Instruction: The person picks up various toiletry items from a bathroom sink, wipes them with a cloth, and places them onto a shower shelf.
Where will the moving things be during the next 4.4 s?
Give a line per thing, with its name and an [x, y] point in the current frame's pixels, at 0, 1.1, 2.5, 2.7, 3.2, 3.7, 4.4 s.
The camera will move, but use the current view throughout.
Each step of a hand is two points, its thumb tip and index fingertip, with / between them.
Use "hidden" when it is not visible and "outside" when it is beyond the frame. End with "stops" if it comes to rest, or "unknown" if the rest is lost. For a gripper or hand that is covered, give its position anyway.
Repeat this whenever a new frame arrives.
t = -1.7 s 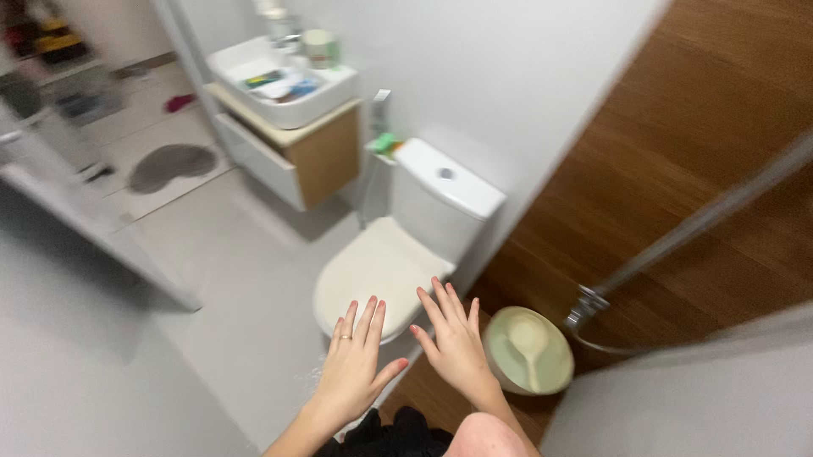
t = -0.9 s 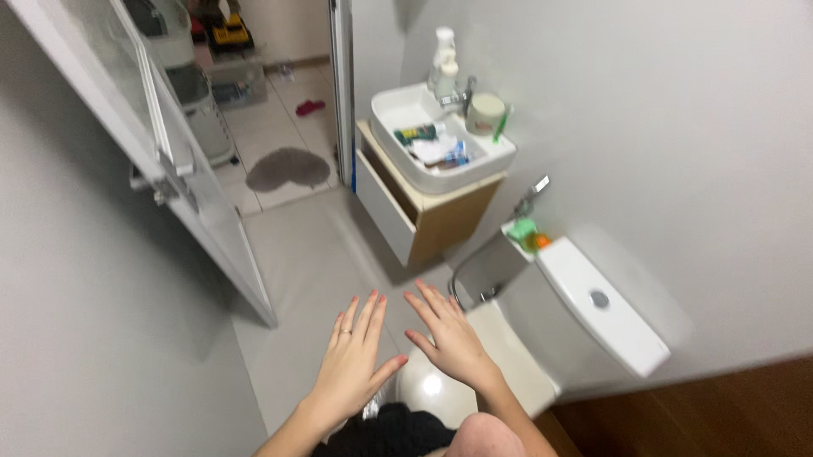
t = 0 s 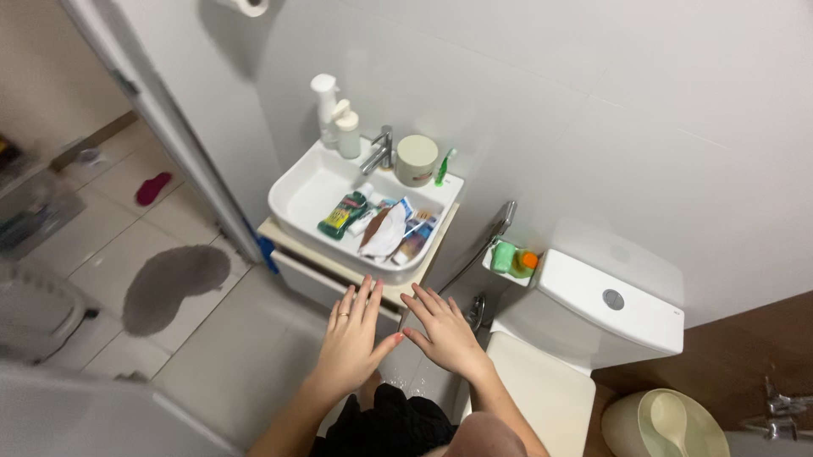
green Colgate mouthwash bottle: [346, 212] [378, 184] [399, 106] [404, 105] [405, 107] [398, 122] [406, 102]
brown, white and checkered cloth: [384, 231] [407, 222] [422, 176] [426, 170] [444, 186] [422, 128] [433, 169]
left hand: [400, 335]/[375, 283] [387, 206]/[377, 173] [413, 119]/[415, 112] [423, 129]/[401, 105] [401, 109]/[429, 124] [410, 126]/[435, 138] [402, 118]/[425, 137]
right hand: [405, 333]/[405, 296] [404, 199]/[421, 179] [406, 162]/[406, 166] [396, 160]/[412, 153] [430, 169]/[438, 169] [404, 130]/[419, 115] [427, 162]/[432, 160]

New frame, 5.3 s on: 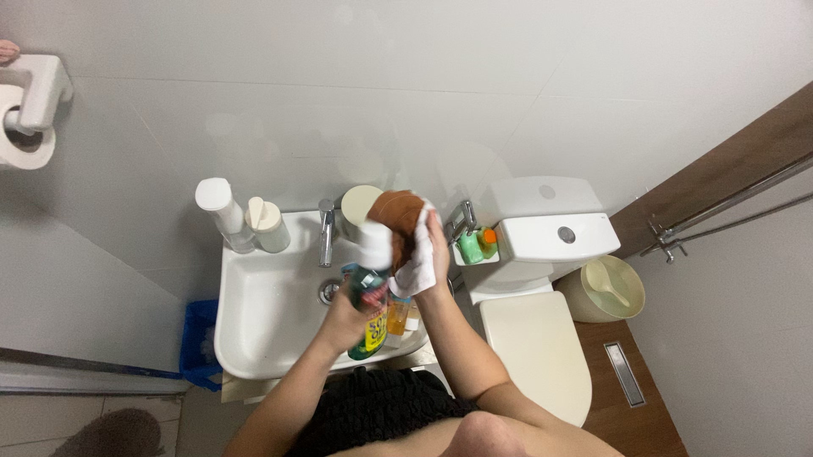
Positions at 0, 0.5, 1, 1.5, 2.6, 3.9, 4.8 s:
green Colgate mouthwash bottle: [368, 296] [299, 228] [292, 253] [331, 271] [336, 278] outside outside
brown, white and checkered cloth: [405, 239] [342, 274] [371, 285] [363, 221] [257, 302] hidden hidden
left hand: [393, 297]/[391, 279] [278, 229]/[316, 207] [309, 267]/[290, 209] [343, 274]/[348, 238] [328, 265]/[356, 252] outside outside
right hand: [432, 212]/[408, 200] [343, 322]/[336, 293] [384, 297]/[354, 292] [398, 214]/[364, 219] [331, 308]/[340, 269] outside outside

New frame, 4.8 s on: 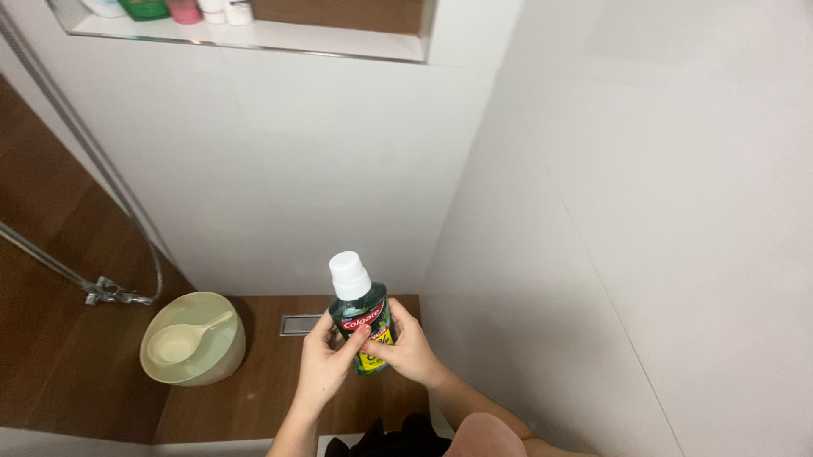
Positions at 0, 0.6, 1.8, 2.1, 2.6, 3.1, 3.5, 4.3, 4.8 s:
green Colgate mouthwash bottle: [361, 315] [291, 169] outside outside outside outside outside hidden hidden
left hand: [365, 329]/[359, 306] [298, 173]/[284, 160] outside outside outside [235, 31]/[217, 6] [199, 156]/[154, 137] outside outside
right hand: [363, 344]/[368, 309] [294, 192]/[299, 167] outside outside outside [244, 29]/outside [200, 134]/[172, 116] outside outside

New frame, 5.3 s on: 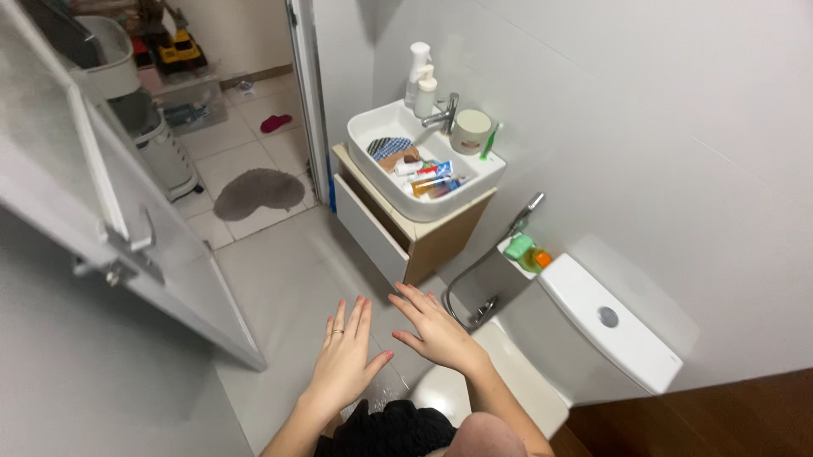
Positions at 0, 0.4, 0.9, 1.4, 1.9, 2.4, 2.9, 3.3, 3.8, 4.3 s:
brown, white and checkered cloth: [395, 154] [395, 154] [395, 154] [395, 154] [375, 115] [394, 124] [421, 123] [411, 124] [428, 72] [415, 121]
small white tube with red fruit print: hidden hidden hidden hidden hidden hidden hidden [427, 112] [421, 67] [425, 65]
left hand: [391, 355]/[366, 300] [336, 264]/[319, 217] [317, 185]/[304, 146] [332, 119]/[328, 92] [370, 115]/[380, 102] [392, 97]/[401, 97] [431, 125]/[428, 123] [427, 109]/[427, 111] [426, 62]/[428, 67] [426, 54]/[430, 60]
right hand: [395, 337]/[392, 298] [352, 256]/[355, 226] [326, 181]/[329, 159] [327, 116]/[329, 100] [379, 131]/[394, 128] [408, 113]/[410, 115] [424, 95]/[427, 97] [418, 101]/[422, 104] [419, 58]/[435, 49] [433, 101]/[428, 104]

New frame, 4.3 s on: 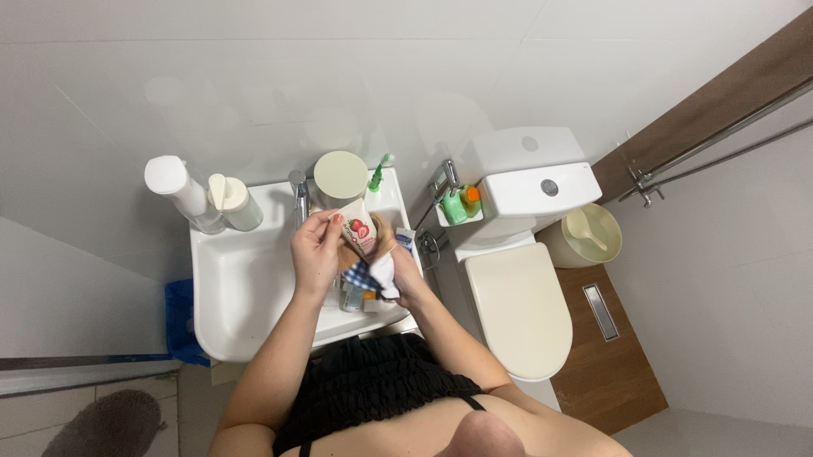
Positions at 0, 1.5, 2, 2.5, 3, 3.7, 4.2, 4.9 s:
brown, white and checkered cloth: [373, 264] [396, 237] [406, 219] [364, 248] [356, 269] [376, 238] [364, 257] [351, 282]
small white tube with red fruit print: [358, 230] [367, 251] [345, 245] [344, 231] [341, 229] [309, 227] [285, 209] [327, 247]
left hand: [338, 218]/[344, 214] [385, 276]/[373, 239] [355, 247]/[355, 237] [322, 232]/[351, 216] [314, 225]/[342, 217] [304, 217]/[322, 202] [294, 206]/[295, 204] [340, 241]/[326, 236]
right hand: [390, 235]/[371, 237] [394, 240]/[389, 221] [409, 226]/[407, 214] [363, 291]/[360, 260] [363, 296]/[354, 272] [388, 233]/[371, 238] [385, 234]/[361, 237] [347, 290]/[353, 281]

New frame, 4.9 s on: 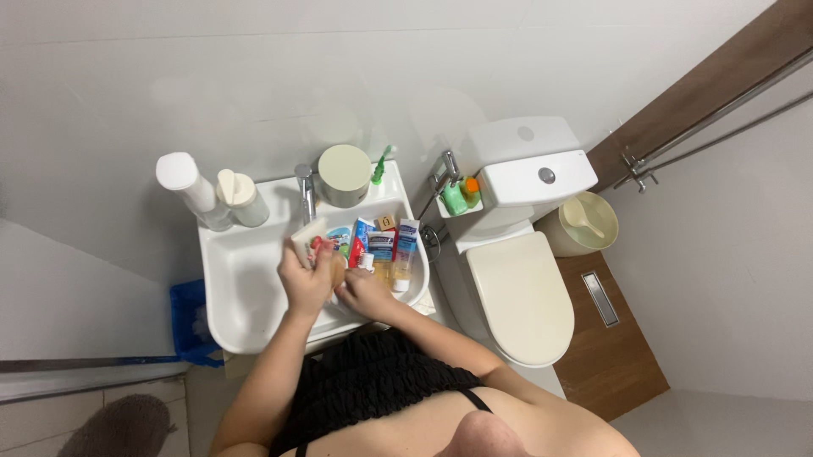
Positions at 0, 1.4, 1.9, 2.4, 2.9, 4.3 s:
brown, white and checkered cloth: [339, 282] [328, 321] [328, 321] hidden hidden hidden
small white tube with red fruit print: [315, 248] [350, 274] [483, 299] [725, 383] outside outside
left hand: [328, 242]/[314, 236] [360, 269]/[361, 261] [453, 282]/[484, 288] [674, 382]/[678, 367] outside outside
right hand: [336, 289]/[341, 281] [377, 285]/[369, 279] [471, 331]/[469, 304] [684, 409]/[693, 374] outside outside

